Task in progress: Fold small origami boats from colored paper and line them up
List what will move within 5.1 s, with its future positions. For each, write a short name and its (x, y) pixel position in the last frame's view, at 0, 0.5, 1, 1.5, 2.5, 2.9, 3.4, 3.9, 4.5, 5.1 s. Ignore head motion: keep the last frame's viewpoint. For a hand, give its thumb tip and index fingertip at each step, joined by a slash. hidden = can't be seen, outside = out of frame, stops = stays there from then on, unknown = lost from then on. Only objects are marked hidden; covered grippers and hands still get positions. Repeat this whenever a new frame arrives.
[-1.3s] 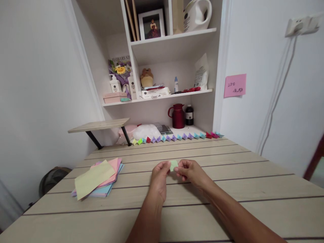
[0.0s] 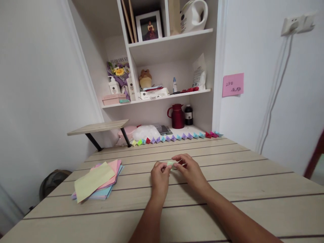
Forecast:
light green origami paper: (171, 164) (175, 167) (174, 169) (175, 170) (177, 170) (176, 173) stops
right hand: (175, 164)/(173, 161) (177, 164)/(176, 166) (176, 166)/(175, 169) (176, 168)/(176, 171) (180, 166)/(179, 169) (178, 168)/(177, 170) (178, 169)/(176, 171) (180, 167)/(178, 170) (176, 167)/(174, 164) (179, 172)/(173, 167)

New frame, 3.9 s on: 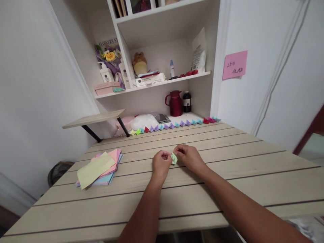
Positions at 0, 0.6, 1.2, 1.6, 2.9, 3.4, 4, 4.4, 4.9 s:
left hand: (170, 157)/(171, 156) (169, 156)/(171, 156) (169, 157)/(171, 157) (169, 158)/(171, 157) (164, 163)/(166, 156) (164, 165)/(168, 161) (164, 164)/(167, 157) (168, 167)/(169, 161) (168, 169)/(170, 163)
right hand: (177, 152)/(175, 155) (173, 152)/(172, 149) (176, 157)/(171, 152) (178, 160)/(173, 155) (177, 159)/(174, 158) (177, 161)/(173, 160) (177, 160)/(173, 160) (178, 161)/(173, 163) (180, 162)/(174, 160)

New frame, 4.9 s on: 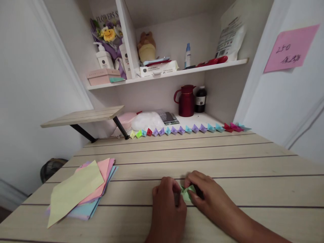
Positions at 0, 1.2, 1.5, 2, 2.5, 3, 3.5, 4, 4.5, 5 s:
left hand: (175, 203)/(179, 194) (175, 199)/(180, 196) (175, 202)/(180, 193) (179, 202)/(182, 197) (178, 200)/(184, 202) (175, 200)/(179, 198) (179, 199)/(181, 190) (180, 196)/(185, 199) (181, 196)/(183, 191) (178, 196)/(182, 201)
right hand: (194, 194)/(187, 192) (190, 193)/(185, 195) (190, 194)/(182, 198) (192, 191)/(189, 195) (193, 193)/(190, 197) (192, 193)/(189, 197) (193, 193)/(193, 196) (193, 193)/(190, 195) (193, 193)/(188, 193) (194, 193)/(191, 193)

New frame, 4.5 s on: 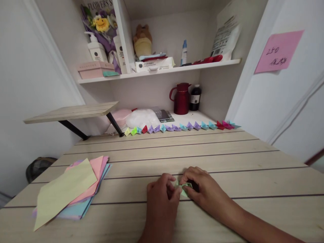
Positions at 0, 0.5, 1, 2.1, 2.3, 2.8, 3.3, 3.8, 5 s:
left hand: (176, 191)/(177, 186) (173, 191)/(176, 196) (169, 189)/(172, 189) (174, 197)/(182, 188) (175, 197)/(183, 188) (173, 202)/(184, 191) (171, 197)/(177, 186) (167, 186)/(171, 187) (174, 192)/(177, 181)

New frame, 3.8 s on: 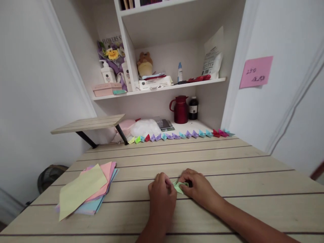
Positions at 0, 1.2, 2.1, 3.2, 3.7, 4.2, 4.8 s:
left hand: (168, 187)/(171, 187) (174, 192)/(176, 181) (174, 196)/(177, 189) (175, 196)/(180, 192) (176, 198)/(178, 192) (171, 190)/(176, 190) (173, 195)/(178, 190)
right hand: (183, 185)/(180, 187) (186, 188)/(179, 186) (183, 192)/(178, 189) unknown

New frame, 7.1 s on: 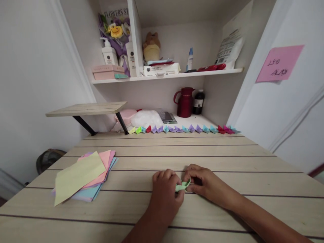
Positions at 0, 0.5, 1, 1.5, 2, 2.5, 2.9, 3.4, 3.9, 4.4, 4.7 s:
light green origami paper: (182, 187) (183, 177) (181, 178) (183, 175) (181, 175) (183, 178) (183, 177) (181, 171) (182, 174) stops
left hand: (180, 191)/(182, 188) (173, 183)/(178, 186) (177, 184)/(178, 182) (180, 179)/(177, 174) (178, 177)/(174, 167) (181, 181)/(180, 177) (180, 178)/(180, 182) (180, 171)/(178, 176) (182, 174)/(182, 182) (182, 174)/(183, 185) (181, 174)/(184, 184)
right hand: (188, 189)/(186, 187) (186, 184)/(184, 176) (186, 181)/(191, 183) (187, 177)/(188, 173) (184, 180)/(181, 169) (184, 178)/(186, 180) (185, 173)/(185, 180) (190, 165)/(186, 179) (184, 167)/(188, 182) (184, 170)/(185, 179) (184, 170)/(186, 178)

